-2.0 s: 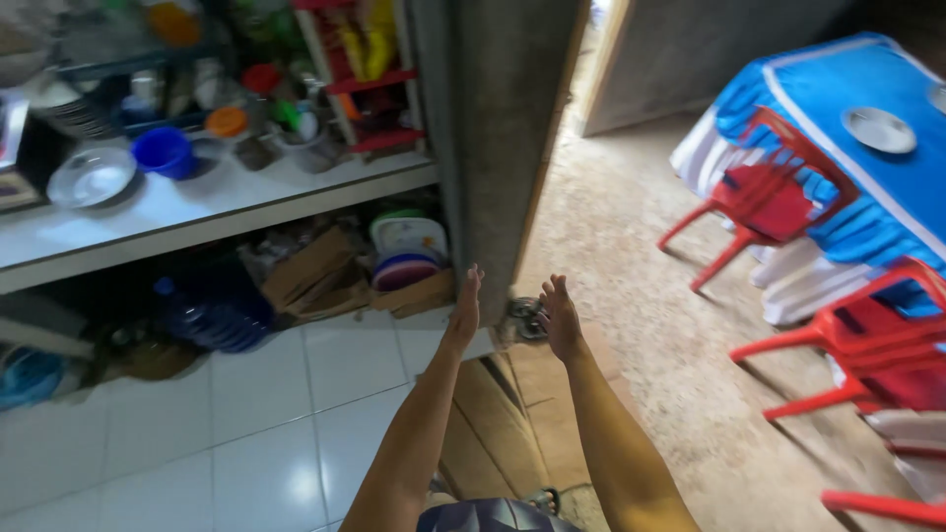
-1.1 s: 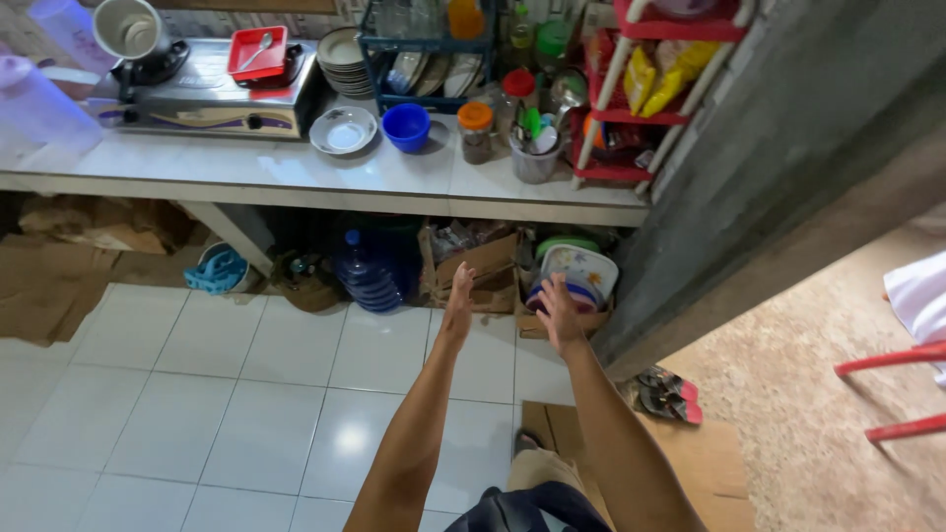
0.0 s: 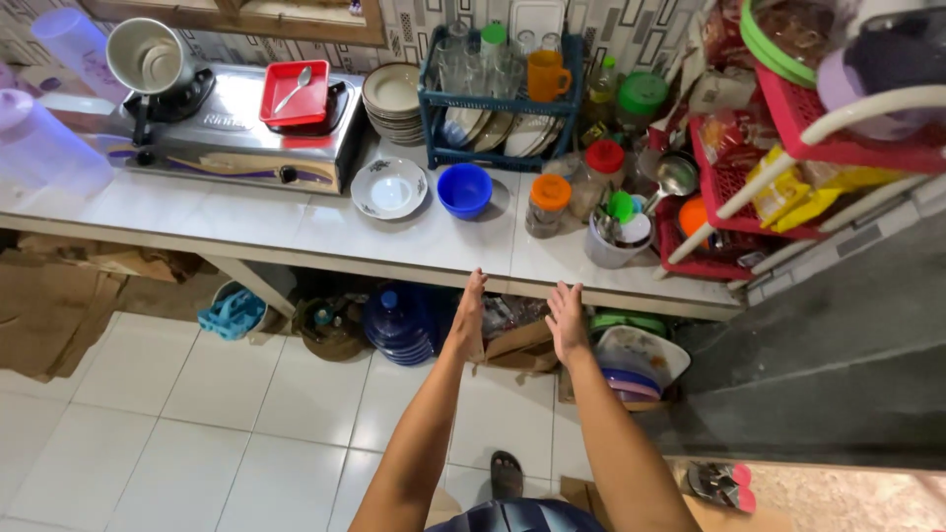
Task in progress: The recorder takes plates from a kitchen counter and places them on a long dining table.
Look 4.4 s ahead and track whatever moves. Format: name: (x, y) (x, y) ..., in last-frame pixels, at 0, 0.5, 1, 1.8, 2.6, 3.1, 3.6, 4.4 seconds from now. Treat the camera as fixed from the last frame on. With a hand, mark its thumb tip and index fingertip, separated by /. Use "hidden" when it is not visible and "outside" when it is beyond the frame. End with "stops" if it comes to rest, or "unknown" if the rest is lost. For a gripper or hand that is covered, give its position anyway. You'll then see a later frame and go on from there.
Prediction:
white plate with dark floral pattern: (389, 188) (389, 188) (389, 188) (389, 188) (395, 151) stops
left hand: (476, 279)/(478, 267) (401, 215)/(413, 210) (341, 161)/(359, 163) (350, 136)/(363, 143) (372, 162)/(378, 166) (380, 171)/(387, 169) (383, 167)/(387, 167) (394, 180)/(396, 170)
right hand: (581, 286)/(559, 280) (499, 227)/(492, 230) (438, 172)/(439, 182) (429, 142)/(430, 157) (413, 173)/(416, 179) (405, 179)/(411, 178) (400, 172)/(415, 168) (397, 167)/(409, 158)

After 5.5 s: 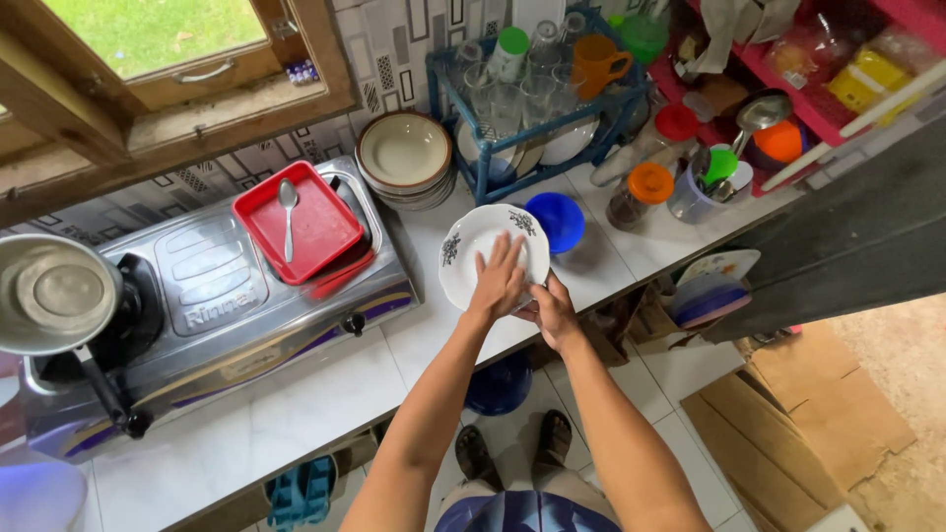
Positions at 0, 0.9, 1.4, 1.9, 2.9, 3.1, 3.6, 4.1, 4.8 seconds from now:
white plate with dark floral pattern: (494, 259) (483, 234) (493, 230) (484, 230) (472, 231) (475, 237) (461, 249) (468, 237) (444, 252)
left hand: (521, 270)/(519, 236) (505, 270)/(496, 246) (488, 265)/(494, 240) (489, 268)/(499, 238) (476, 269)/(483, 240) (471, 268)/(474, 244) (494, 256)/(483, 227) (464, 279)/(474, 266) (472, 275)/(468, 238)
right hand: (531, 283)/(525, 260) (517, 260)/(512, 238) (524, 257)/(519, 232) (518, 254)/(512, 231) (507, 256)/(503, 230) (511, 260)/(508, 235) (503, 269)/(496, 250) (504, 253)/(501, 236) (479, 279)/(475, 257)

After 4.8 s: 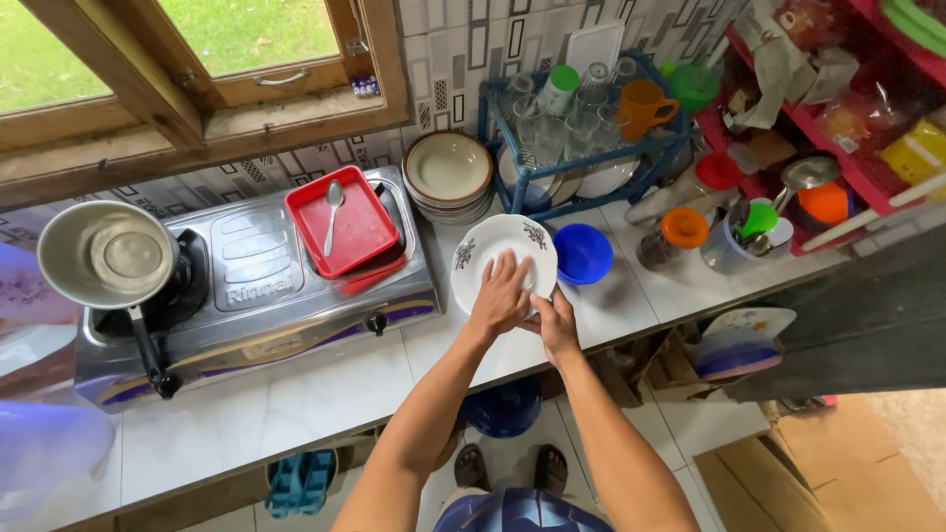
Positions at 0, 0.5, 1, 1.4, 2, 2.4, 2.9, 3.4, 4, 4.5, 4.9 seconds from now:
white plate with dark floral pattern: (504, 266) (502, 269) (507, 264) (512, 262) (494, 264) (504, 264) (514, 294) (567, 289) (669, 369) (882, 517) outside
left hand: (525, 291)/(525, 256) (493, 283)/(494, 250) (530, 305)/(537, 274) (497, 286)/(488, 258) (506, 272)/(508, 248) (502, 279)/(493, 258) (550, 304)/(551, 278) (551, 311)/(546, 287) (690, 404)/(689, 369) outside/(841, 501) (934, 519)/(934, 481)
right hand: (535, 295)/(531, 274) (541, 286)/(538, 264) (543, 280)/(543, 261) (543, 280)/(545, 261) (527, 283)/(531, 258) (535, 286)/(545, 260) (552, 315)/(557, 292) (595, 320)/(609, 297) (707, 413)/(711, 386) outside outside

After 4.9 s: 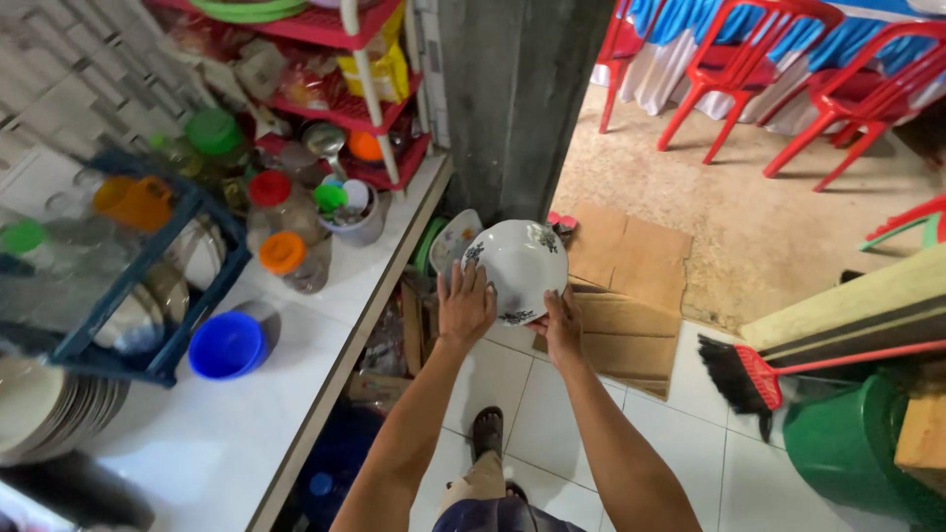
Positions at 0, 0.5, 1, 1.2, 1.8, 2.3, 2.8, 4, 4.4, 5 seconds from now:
white plate with dark floral pattern: (514, 272) (545, 222) (655, 174) (722, 174) (803, 151) (818, 96) (840, 67) outside outside outside
left hand: (489, 289)/(480, 266) (576, 240)/(578, 219) (645, 184)/(647, 173) (673, 168)/(668, 141) (755, 129)/(769, 137) (779, 72)/(765, 81) (804, 44)/(801, 51) outside outside outside
right hand: (548, 290)/(545, 280) (579, 243)/(580, 230) (685, 198)/(690, 187) (760, 199)/(751, 195) (854, 159)/(842, 156) (879, 94)/(858, 103) (889, 64)/(879, 71) outside outside outside

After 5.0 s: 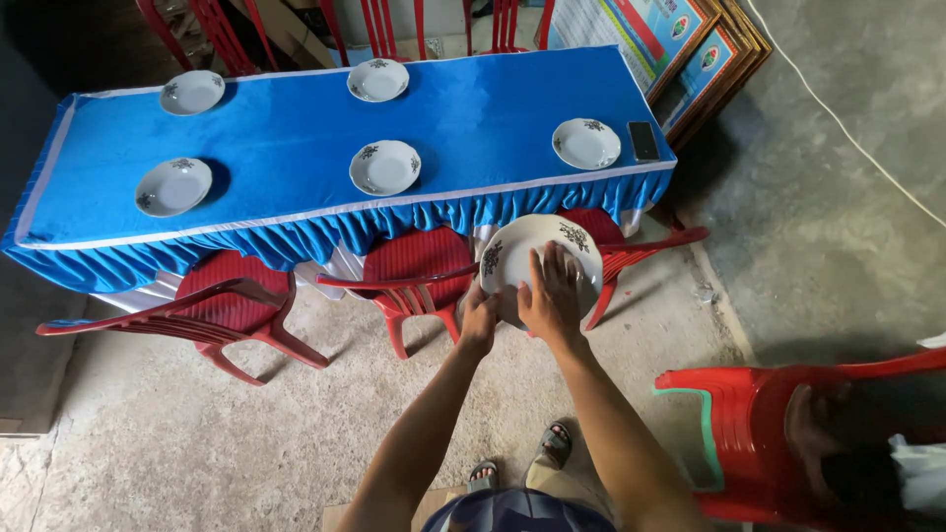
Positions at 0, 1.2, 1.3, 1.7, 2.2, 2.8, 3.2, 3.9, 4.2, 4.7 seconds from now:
white plate with dark floral pattern: (540, 272) (624, 125) (619, 109) (601, 76) (596, 55) (576, 55) (560, 44) (557, 32) stops
left hand: (499, 293)/(501, 271) (580, 145)/(584, 142) (575, 129)/(580, 124) (557, 99)/(566, 98) (569, 91)/(556, 81) (554, 87)/(541, 80) (540, 72)/(527, 66) (538, 68)/(525, 61) (539, 66)/(526, 60) (550, 62)/(540, 49)
right hand: (521, 283)/(535, 248) (651, 148)/(650, 139) (647, 135)/(654, 124) (630, 103)/(630, 93) (620, 82)/(617, 79) (596, 79)/(596, 77) (580, 68)/(579, 66) (574, 52)/(575, 51) stops

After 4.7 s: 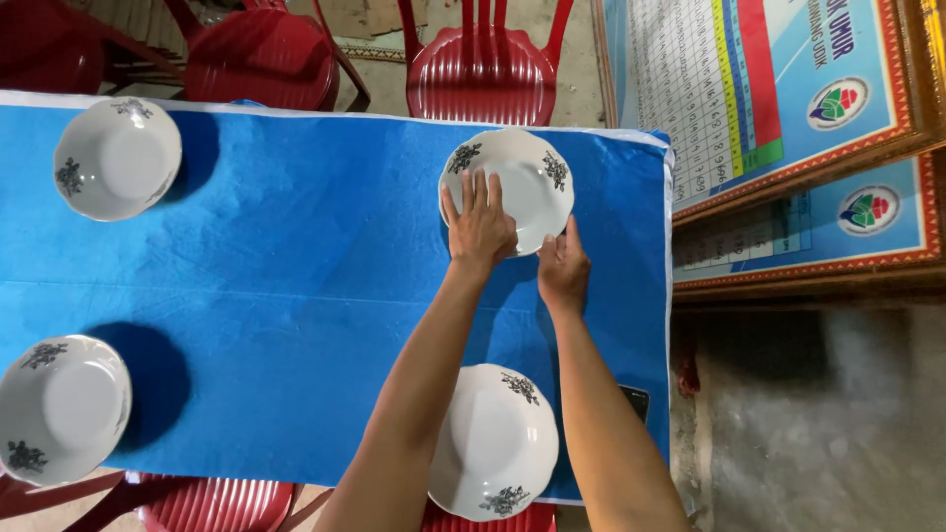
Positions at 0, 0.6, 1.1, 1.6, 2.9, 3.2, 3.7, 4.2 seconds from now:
white plate with dark floral pattern: (506, 192) (529, 211) stops
left hand: (501, 214)/(488, 174) (517, 231)/(531, 193) (521, 234)/(529, 195) (480, 270)/(476, 231) outside/(304, 518) outside outside outside
right hand: (547, 236)/(567, 213) (544, 238)/(563, 216) (539, 244)/(561, 223) (534, 249)/(541, 233) outside outside outside outside

